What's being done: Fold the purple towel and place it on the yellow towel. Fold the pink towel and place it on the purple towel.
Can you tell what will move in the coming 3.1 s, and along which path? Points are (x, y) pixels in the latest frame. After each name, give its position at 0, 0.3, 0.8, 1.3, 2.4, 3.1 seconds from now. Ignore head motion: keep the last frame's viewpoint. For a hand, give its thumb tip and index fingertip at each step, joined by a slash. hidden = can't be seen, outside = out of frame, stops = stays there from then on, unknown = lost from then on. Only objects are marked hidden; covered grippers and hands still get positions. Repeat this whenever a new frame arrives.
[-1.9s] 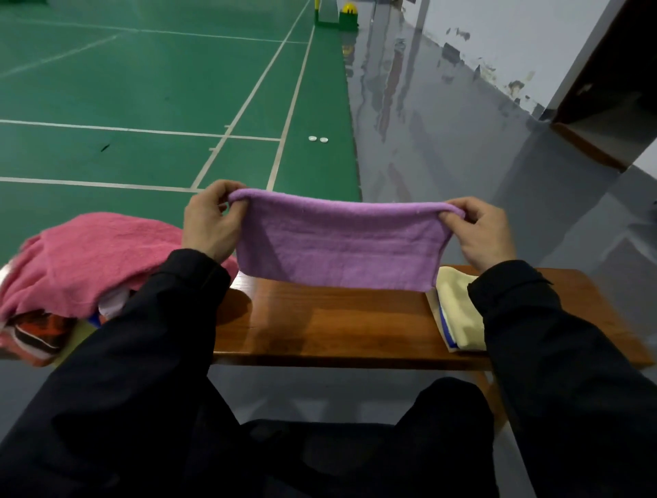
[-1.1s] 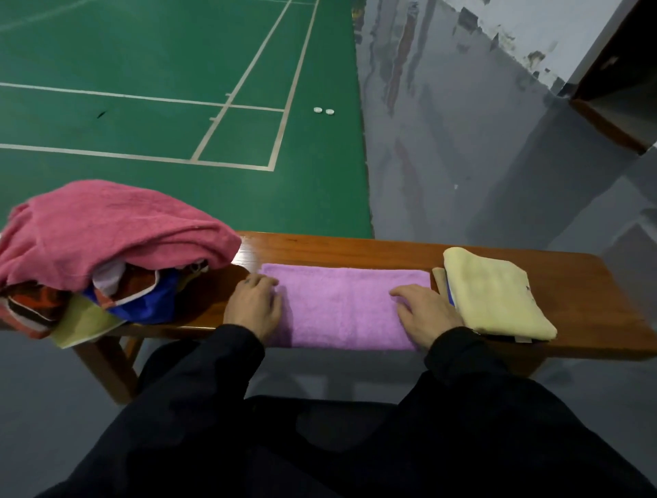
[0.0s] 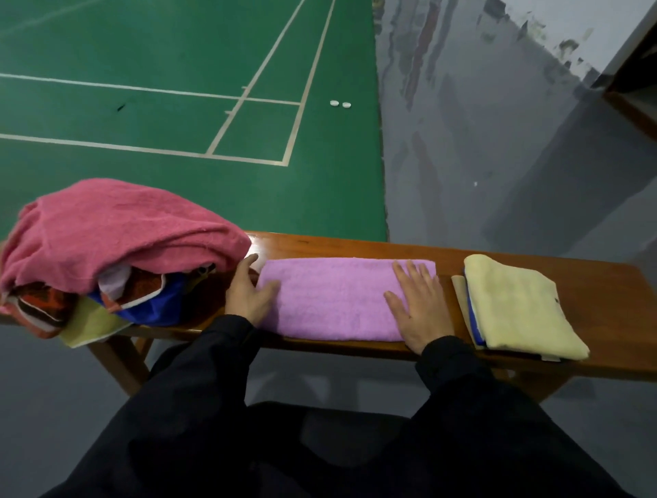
purple towel: (344, 299) (381, 296) (407, 295) (415, 285) (522, 295) (517, 306)
left hand: (275, 283)/(257, 258) (342, 244)/(331, 223) (381, 295)/(369, 280) (418, 292)/(412, 270) (527, 327)/(509, 301) (241, 240)/(247, 228)
right hand: (389, 288)/(397, 262) (454, 303)/(463, 275) (457, 329)/(462, 302) (425, 303)/(428, 292) (540, 306)/(540, 292) (263, 253)/(260, 252)

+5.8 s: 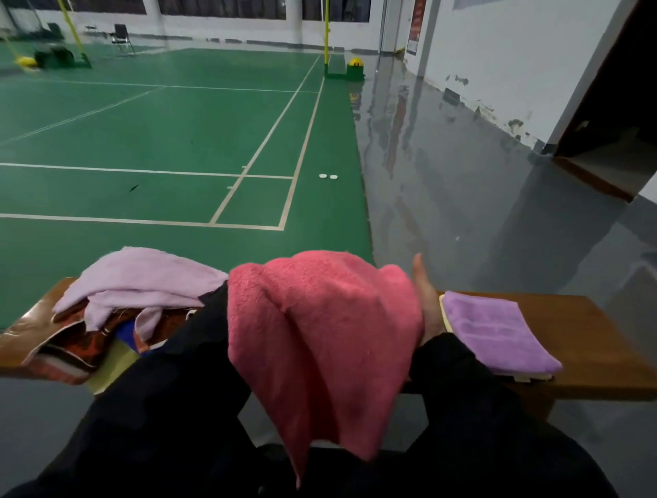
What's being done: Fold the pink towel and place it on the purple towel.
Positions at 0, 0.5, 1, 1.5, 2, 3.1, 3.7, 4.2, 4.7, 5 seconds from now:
pink towel: hidden (355, 323) (349, 307) (363, 293) (367, 307) (370, 290) (377, 269) (349, 314) (336, 334) (342, 335)

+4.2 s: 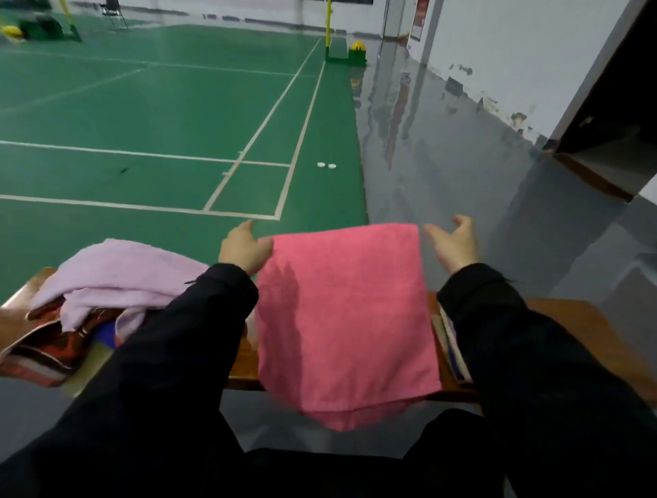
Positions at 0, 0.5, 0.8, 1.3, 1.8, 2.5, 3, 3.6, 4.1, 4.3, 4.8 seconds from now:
pink towel: (347, 318) (332, 337) (338, 337) (340, 333) (337, 334) (338, 337) (339, 337) (348, 304) (350, 301) (350, 298) (371, 296)
left hand: (267, 244)/(250, 222) (313, 335)/(298, 307) (318, 308)/(304, 285) (290, 375)/(287, 366) (267, 351)/(273, 348) (290, 366)/(278, 357) (288, 306)/(278, 315) (257, 270)/(269, 282) (256, 262)/(257, 271) (246, 268)/(233, 251) (239, 246)/(233, 235)
right hand: (420, 228)/(445, 220) (365, 339)/(372, 312) (367, 316)/(376, 294) (384, 373)/(381, 361) (393, 355)/(391, 353) (385, 365)/(386, 364) (387, 303)/(409, 322) (425, 268)/(422, 267) (446, 251)/(440, 250) (456, 254)/(452, 248) (490, 269)/(483, 264)

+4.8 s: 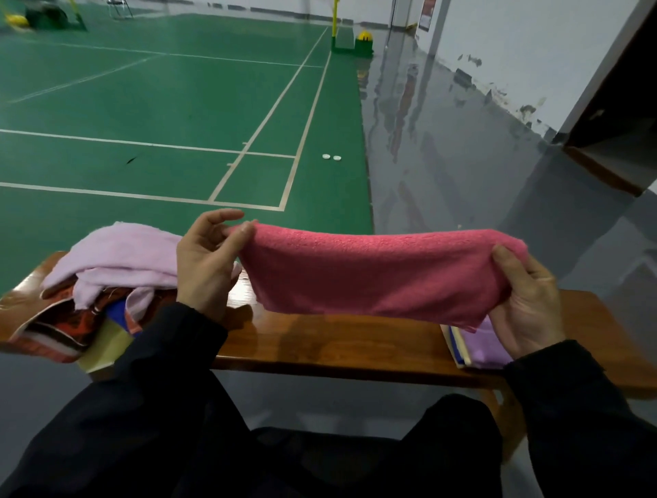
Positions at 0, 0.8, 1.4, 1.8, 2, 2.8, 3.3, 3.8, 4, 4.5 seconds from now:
pink towel: (375, 275) (342, 322) (342, 320) (341, 321) (340, 321) (340, 321) (340, 321) (346, 323) (350, 323) (404, 330)
left hand: (247, 226)/(241, 215) (278, 321)/(259, 310) (300, 356)/(297, 348) (277, 347)/(289, 342) (282, 354)/(279, 349) (332, 310)/(326, 288) (302, 299)/(279, 279) (276, 303)/(267, 300) (287, 291)/(276, 274) (413, 301)/(411, 279)
right hand: (492, 251)/(485, 245) (376, 332)/(376, 311) (382, 354)/(380, 351) (381, 370)/(384, 367) (381, 369)/(383, 363) (338, 307)/(345, 285) (378, 316)/(393, 295) (426, 307)/(428, 299) (430, 308)/(432, 298) (439, 314)/(438, 302)

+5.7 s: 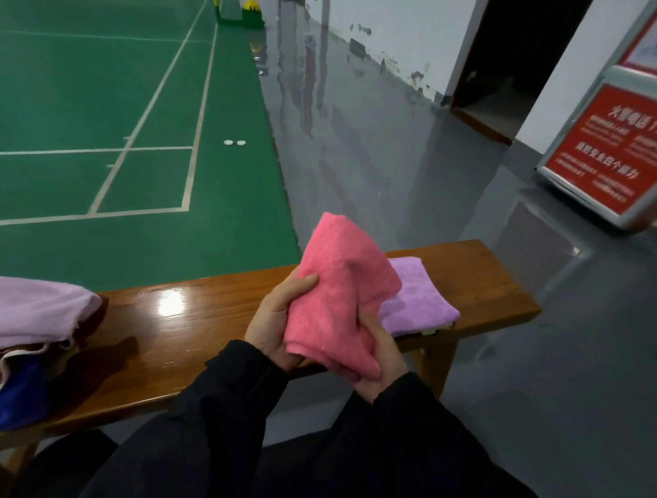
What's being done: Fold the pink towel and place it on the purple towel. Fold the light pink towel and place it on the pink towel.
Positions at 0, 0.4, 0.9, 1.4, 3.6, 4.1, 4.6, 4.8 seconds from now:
pink towel: (337, 293) (424, 262) (409, 276) (365, 365) stops
light pink towel: (36, 310) (36, 310) (36, 310) (36, 310) (212, 323) (172, 312) (194, 312) (246, 316)
left hand: (326, 281)/(339, 270) (389, 287)/(360, 245) (384, 306)/(380, 293) (230, 285)/(233, 294) (173, 234)/(181, 241) unknown
right hand: (353, 312)/(336, 312) (443, 232)/(443, 238) (410, 286)/(408, 276) (241, 290)/(234, 291) (279, 281)/(257, 290) (200, 298)/(213, 270) (286, 200)/(255, 209) (298, 202)/(264, 217)

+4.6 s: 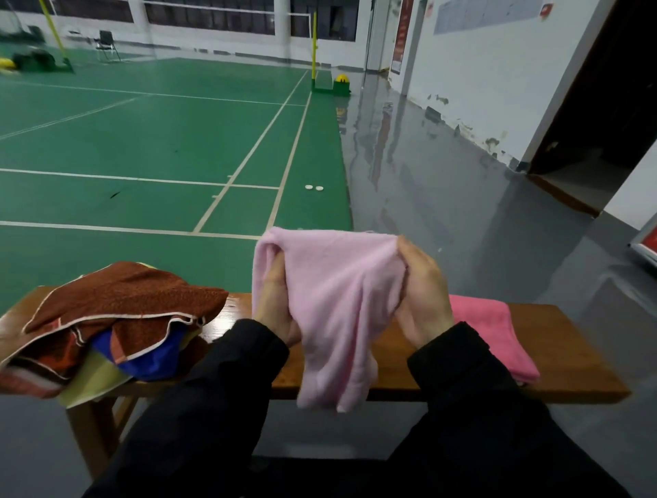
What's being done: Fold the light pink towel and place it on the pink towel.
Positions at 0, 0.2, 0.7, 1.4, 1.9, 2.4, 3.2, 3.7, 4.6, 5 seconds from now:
light pink towel: (334, 303) (352, 320) (352, 385) (327, 359) (340, 325) (364, 308) (343, 276) (350, 291) (350, 273) (340, 232)
left hand: (293, 237)/(325, 250) (326, 343)/(349, 338) (298, 304)/(319, 311) (302, 312)/(311, 305) (269, 275)/(267, 249) (293, 289)/(302, 277) (256, 199)/(258, 199) (253, 194)/(253, 184) (232, 186)/(229, 178) (236, 146)/(229, 135)
right hand: (396, 237)/(370, 241) (402, 240)/(377, 248) (395, 360)/(369, 362) (383, 334)/(340, 343) (409, 247)/(394, 257) (412, 206)/(418, 217) (448, 189)/(441, 197) (480, 183)/(467, 212) (476, 192)/(476, 196) (450, 167)/(452, 161)

